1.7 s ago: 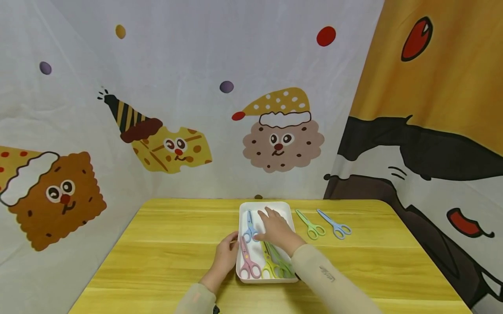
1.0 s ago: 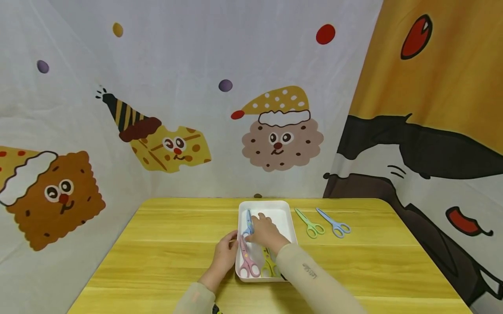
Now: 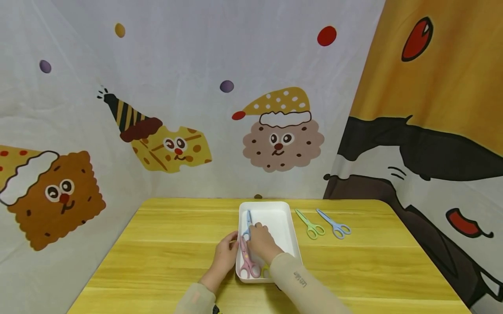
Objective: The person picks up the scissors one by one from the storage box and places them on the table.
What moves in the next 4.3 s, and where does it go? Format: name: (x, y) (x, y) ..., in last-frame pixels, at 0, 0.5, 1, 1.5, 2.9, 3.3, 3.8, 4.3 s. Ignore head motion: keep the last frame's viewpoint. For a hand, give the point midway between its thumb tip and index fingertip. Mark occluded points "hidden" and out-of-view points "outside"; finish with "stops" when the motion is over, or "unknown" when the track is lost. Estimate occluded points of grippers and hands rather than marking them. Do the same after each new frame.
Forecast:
light blue scissors: (250, 227) (250, 227) (252, 227) (252, 227) (254, 226) (255, 225) (259, 219) (265, 217)
right hand: (250, 238) (254, 237) (259, 236) (252, 237) (255, 237) (256, 234) (261, 229) (267, 226)

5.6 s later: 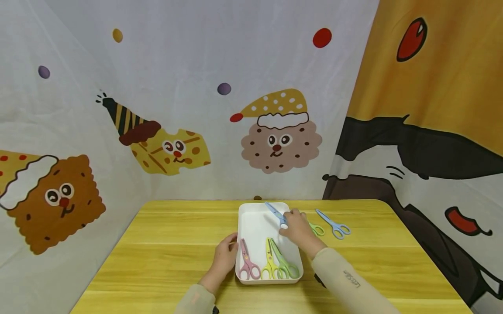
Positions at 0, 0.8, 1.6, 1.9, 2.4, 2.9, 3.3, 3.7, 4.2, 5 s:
light blue scissors: (281, 219) (293, 218) (303, 216) (305, 216) (314, 216) (319, 216) (324, 217) (328, 218) (333, 218) (343, 219)
right hand: (283, 225) (295, 222) (304, 221) (307, 221) (316, 221) (321, 222) (326, 223) (330, 224) (336, 224) (345, 225)

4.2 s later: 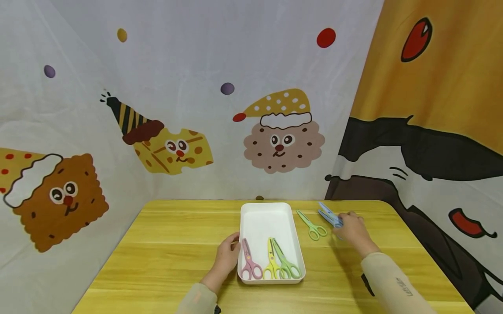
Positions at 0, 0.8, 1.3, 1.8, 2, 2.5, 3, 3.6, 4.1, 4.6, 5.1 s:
light blue scissors: (336, 219) (346, 220) (349, 220) (354, 220) (357, 221) (360, 221) (363, 223) (365, 225) stops
right hand: (338, 224) (348, 225) (353, 225) (358, 226) (359, 226) (364, 227) (368, 228) (370, 231) stops

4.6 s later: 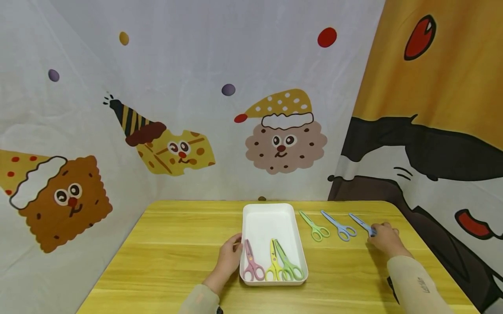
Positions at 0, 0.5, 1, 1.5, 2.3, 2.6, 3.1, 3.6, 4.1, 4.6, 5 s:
right hand: (374, 234) (373, 234) (373, 233) (372, 233) (372, 233) (370, 231) (351, 222) (332, 219) (309, 221) (291, 229) (278, 236)

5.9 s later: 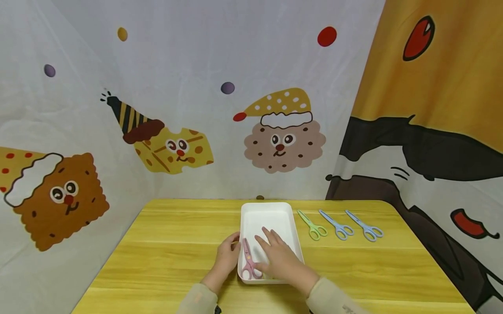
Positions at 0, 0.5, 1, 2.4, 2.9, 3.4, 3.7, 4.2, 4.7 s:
pink scissors: (249, 261) (249, 261) (250, 259) (254, 254) (255, 253) (256, 253) (256, 252) (259, 250) (263, 240)
right hand: (256, 252) (247, 257) (246, 266) (254, 270) (258, 266) (260, 266) (261, 265) (263, 262) (267, 253)

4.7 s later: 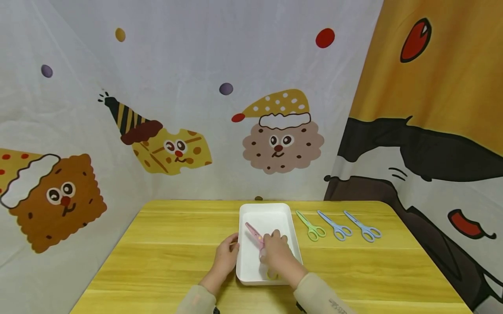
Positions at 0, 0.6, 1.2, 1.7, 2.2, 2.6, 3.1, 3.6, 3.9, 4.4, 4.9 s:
pink scissors: (262, 241) (268, 237) (277, 234) (283, 232) (290, 230) (297, 230) (306, 231) (312, 234) (315, 237) (318, 241) (319, 246)
right hand: (265, 254) (271, 246) (280, 243) (285, 241) (293, 239) (300, 237) (307, 237) (315, 241) (319, 243) (322, 249) (323, 255)

